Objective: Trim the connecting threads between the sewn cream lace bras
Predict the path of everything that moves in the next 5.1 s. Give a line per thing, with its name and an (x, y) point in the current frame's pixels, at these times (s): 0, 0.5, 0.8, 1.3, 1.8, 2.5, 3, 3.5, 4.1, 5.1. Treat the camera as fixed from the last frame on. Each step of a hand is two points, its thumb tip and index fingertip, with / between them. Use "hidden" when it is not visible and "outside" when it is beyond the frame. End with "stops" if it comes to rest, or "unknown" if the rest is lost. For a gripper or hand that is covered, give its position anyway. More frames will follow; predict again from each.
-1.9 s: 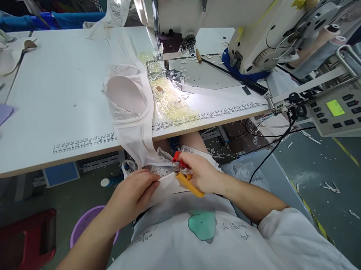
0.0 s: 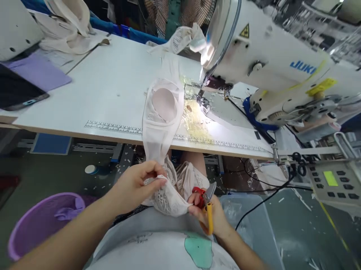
red and yellow handled scissors: (206, 204) (226, 187) (224, 185) (223, 193) (221, 189) (210, 195) (209, 196) (214, 186) (188, 201) (228, 197)
cream lace bra: (169, 198) (196, 195) (199, 200) (197, 199) (195, 197) (191, 197) (190, 198) (190, 192) (173, 194) (159, 188)
left hand: (165, 178)/(162, 182) (196, 187)/(205, 173) (199, 189)/(214, 175) (200, 188)/(202, 184) (200, 183)/(193, 196) (199, 182)/(187, 189) (197, 182)/(187, 187) (191, 176)/(182, 183) (175, 172)/(170, 180) unknown
right hand: (187, 212)/(197, 208) (208, 195)/(215, 192) (204, 191)/(209, 188) (206, 188)/(214, 190) (217, 210)/(209, 192) (214, 218)/(212, 205) (205, 214)/(212, 205) (205, 197)/(213, 199) (180, 207)/(191, 203) (217, 195)/(225, 201)

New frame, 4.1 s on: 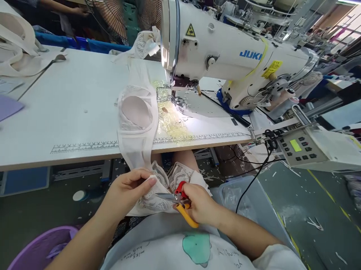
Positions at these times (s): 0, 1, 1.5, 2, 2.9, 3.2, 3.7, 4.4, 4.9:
red and yellow handled scissors: (179, 201) (215, 187) (214, 189) (196, 179) (198, 178) (196, 184) (206, 194) (212, 198) (203, 181)
cream lace bra: (158, 200) (147, 197) (136, 212) (153, 197) (159, 198) (159, 199) (171, 207) (172, 212) (160, 200)
right hand: (172, 209)/(182, 202) (205, 188)/(214, 191) (201, 197)/(208, 196) (187, 182)/(196, 184) (189, 183)/(195, 184) (187, 192)/(193, 188) (196, 198)/(202, 200) (198, 208)/(204, 205) (192, 189)/(198, 189)

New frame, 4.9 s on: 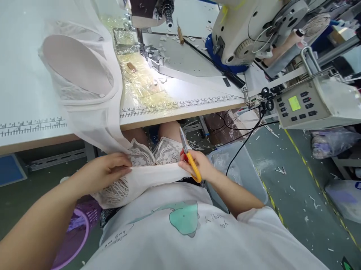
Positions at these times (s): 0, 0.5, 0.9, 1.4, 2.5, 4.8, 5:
red and yellow handled scissors: (188, 156) (189, 153) (193, 155) (191, 160) (188, 163) (209, 169) (212, 171)
cream lace bra: (141, 182) (173, 171) (174, 168) (175, 167) (168, 167) (129, 203) (130, 205)
left hand: (131, 169)/(131, 173) (178, 160)/(178, 166) (178, 161)/(177, 167) (173, 160)/(174, 166) (170, 156)/(166, 160) (45, 228)/(38, 237) (37, 240)/(16, 255)
right hand: (177, 165)/(184, 165) (175, 164)/(183, 161) (178, 166)/(185, 158) (183, 177)/(192, 160) (179, 176)/(193, 166) (195, 174)/(199, 171) (195, 172)/(201, 169)

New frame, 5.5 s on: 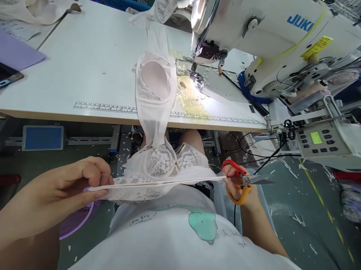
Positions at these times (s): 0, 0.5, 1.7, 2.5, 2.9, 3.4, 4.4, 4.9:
red and yellow handled scissors: (241, 181) (226, 176) (187, 161) (197, 160) (196, 170) (196, 170) (214, 163) (215, 166)
cream lace bra: (161, 187) (176, 181) (161, 162) (167, 167) (169, 169) (172, 167) (193, 166) (197, 166)
left hand: (103, 186)/(90, 196) (142, 179)/(139, 174) (157, 145)/(155, 148) (165, 142)/(168, 147) (162, 146)/(163, 150) (169, 152)/(165, 149) (184, 155)/(181, 144) (187, 158)/(188, 144)
right hand: (223, 178)/(229, 177) (216, 175)/(220, 176) (175, 165)/(181, 164) (181, 167)/(189, 165) (186, 170)/(193, 172) (186, 169)/(193, 171) (206, 175)/(219, 167) (209, 176)/(218, 167)

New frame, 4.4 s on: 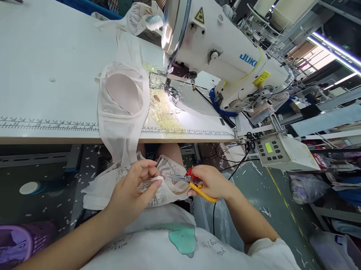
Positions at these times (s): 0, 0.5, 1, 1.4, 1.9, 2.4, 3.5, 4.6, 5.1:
red and yellow handled scissors: (192, 182) (193, 185) (193, 185) (192, 186) (193, 187) (193, 188) (181, 185) (179, 200) (140, 263)
cream lace bra: (168, 191) (171, 192) (171, 193) (171, 193) (170, 194) (170, 194) (158, 196) (154, 195) (51, 262)
left hand: (158, 180)/(155, 167) (162, 182)/(163, 165) (163, 182)/(165, 166) (165, 182)/(166, 167) (166, 181)/(167, 168) (167, 182)/(167, 169) (165, 185)/(163, 188) (156, 184)/(153, 190) unknown
right hand: (183, 198)/(197, 185) (187, 197)/(196, 184) (186, 200)/(198, 186) (185, 201)/(198, 186) (186, 198)/(199, 190) (185, 201)/(198, 193) (163, 194)/(173, 186) (174, 202)/(177, 201) (143, 252)/(146, 254)

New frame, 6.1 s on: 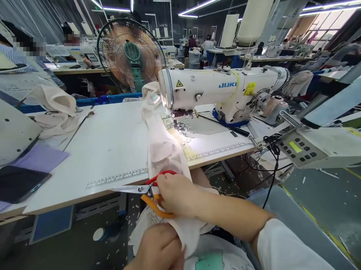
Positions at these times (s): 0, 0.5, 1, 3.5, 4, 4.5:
red and yellow handled scissors: (149, 192) (171, 197) (174, 216) (141, 253) (166, 196) (143, 216)
cream lace bra: (168, 160) (171, 167) (176, 177) (147, 217) (155, 244) (157, 239)
cream lace bra: (151, 96) (156, 100) (156, 108) (150, 137) (161, 145) (161, 145)
right hand: (163, 199)/(161, 190) (170, 211)/(183, 204) (185, 237)/(189, 225) (151, 244)/(151, 243) (172, 206)/(179, 198) (158, 217)/(164, 208)

